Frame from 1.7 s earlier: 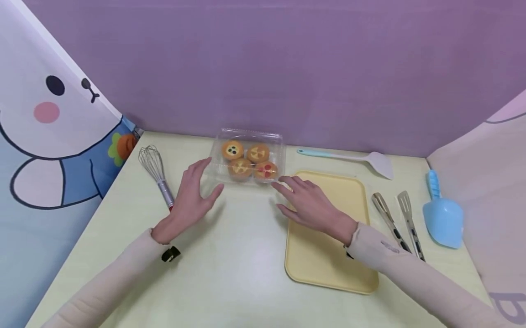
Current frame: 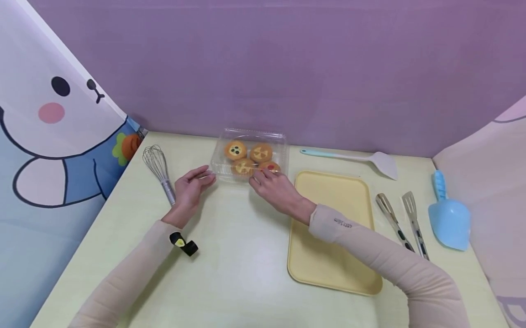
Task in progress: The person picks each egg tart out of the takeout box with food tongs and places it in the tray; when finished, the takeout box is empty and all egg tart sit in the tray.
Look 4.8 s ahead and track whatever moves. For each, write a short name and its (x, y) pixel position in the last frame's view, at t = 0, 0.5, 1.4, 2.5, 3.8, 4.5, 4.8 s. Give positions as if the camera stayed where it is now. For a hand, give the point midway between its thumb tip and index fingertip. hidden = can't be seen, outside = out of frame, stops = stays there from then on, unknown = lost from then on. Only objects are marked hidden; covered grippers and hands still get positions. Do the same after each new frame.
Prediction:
clear plastic takeout box: (250, 158) (250, 157) (251, 157) (251, 160) (250, 169) (251, 187) (249, 193)
egg tart with yellow fruit pieces: (242, 167) (242, 167) (242, 167) (246, 170) (244, 188) (239, 218) (238, 225)
egg tart with blueberries: (235, 150) (235, 150) (235, 150) (238, 152) (235, 168) (230, 193) (229, 200)
left hand: (208, 171) (207, 172) (209, 173) (210, 156) (210, 167) (205, 192) (203, 196)
right hand: (258, 179) (257, 179) (256, 179) (272, 162) (293, 139) (292, 141) (291, 145)

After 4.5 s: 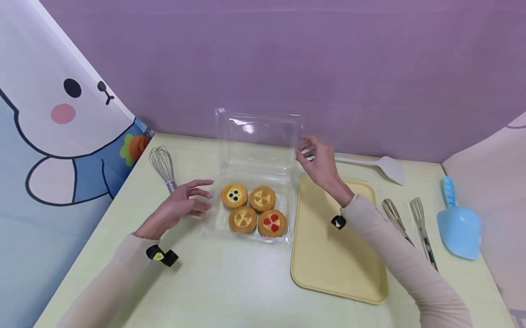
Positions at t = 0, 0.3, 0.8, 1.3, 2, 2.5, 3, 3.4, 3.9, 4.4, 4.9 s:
metal food tongs: (413, 232) (413, 232) (413, 232) (413, 232) (413, 232) (413, 232) (413, 232) (413, 232) (409, 239) (404, 236) (404, 237)
left hand: (209, 193) (207, 197) (206, 198) (206, 198) (206, 198) (206, 198) (205, 200) stops
right hand: (296, 144) (296, 148) (295, 158) (294, 164) (300, 171) (340, 182) (401, 205) (423, 228) (414, 228) (408, 222) (407, 222)

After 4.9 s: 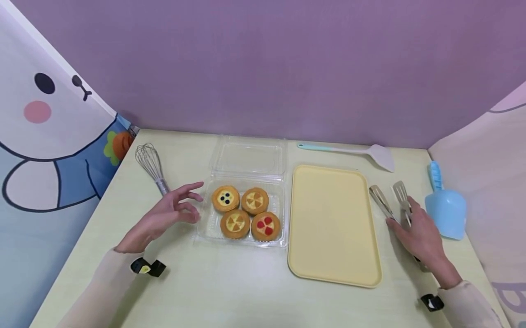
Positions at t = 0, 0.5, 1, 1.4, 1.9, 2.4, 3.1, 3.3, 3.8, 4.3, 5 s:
metal food tongs: (403, 224) (401, 218) (360, 199) (331, 198) (294, 194) (270, 191) (251, 189) (250, 189) (251, 190) (255, 189) (276, 182)
egg tart with yellow fruit pieces: (235, 224) (235, 224) (235, 224) (235, 224) (235, 224) (235, 224) (236, 223) (236, 223) (236, 224) (234, 222) (247, 208)
right hand: (399, 209) (398, 202) (356, 191) (316, 194) (279, 196) (258, 199) (240, 208) (240, 209) (240, 210) (240, 206) (264, 191)

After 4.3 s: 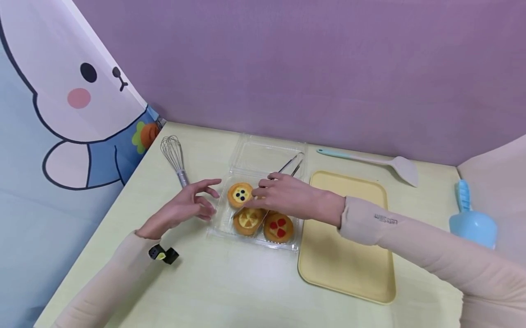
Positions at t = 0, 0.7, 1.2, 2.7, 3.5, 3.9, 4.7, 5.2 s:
metal food tongs: (273, 188) (296, 182) (332, 169) (365, 172) (365, 173) (366, 172) (372, 171) (346, 171)
egg tart with yellow fruit pieces: (248, 220) (262, 207) (291, 185) (327, 181) stops
right hand: (256, 204) (280, 191) (320, 171) (351, 173) (350, 174) (350, 174) (354, 172) (327, 173)

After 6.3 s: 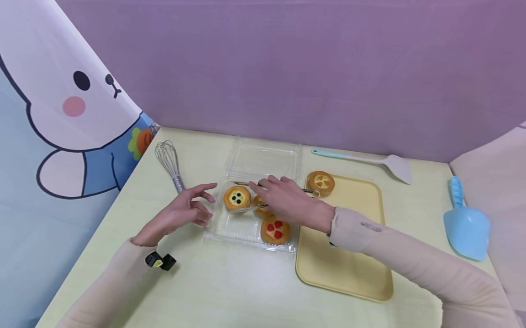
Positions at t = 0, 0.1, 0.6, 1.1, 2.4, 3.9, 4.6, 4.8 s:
metal food tongs: (275, 195) (272, 195) (268, 201) (270, 209) (265, 210) (308, 194) (375, 187) (392, 189)
egg tart with blueberries: (237, 199) (237, 199) (235, 208) (234, 216) (234, 217) (270, 191) (334, 177) (350, 177)
right hand: (254, 196) (252, 196) (252, 202) (253, 211) (250, 212) (288, 192) (354, 183) (370, 183)

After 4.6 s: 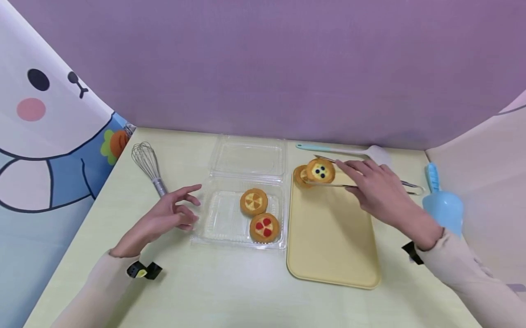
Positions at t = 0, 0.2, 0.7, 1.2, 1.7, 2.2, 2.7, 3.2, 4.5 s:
metal food tongs: (362, 179) (377, 180) (393, 187) (394, 190) (393, 191) (394, 191) (389, 187) (347, 178) (290, 190)
egg tart with blueberries: (321, 171) (336, 170) (352, 179) (354, 182) stops
right hand: (341, 176) (356, 175) (371, 183) (373, 186) (372, 187) (374, 187) (368, 185) (325, 179) (271, 195)

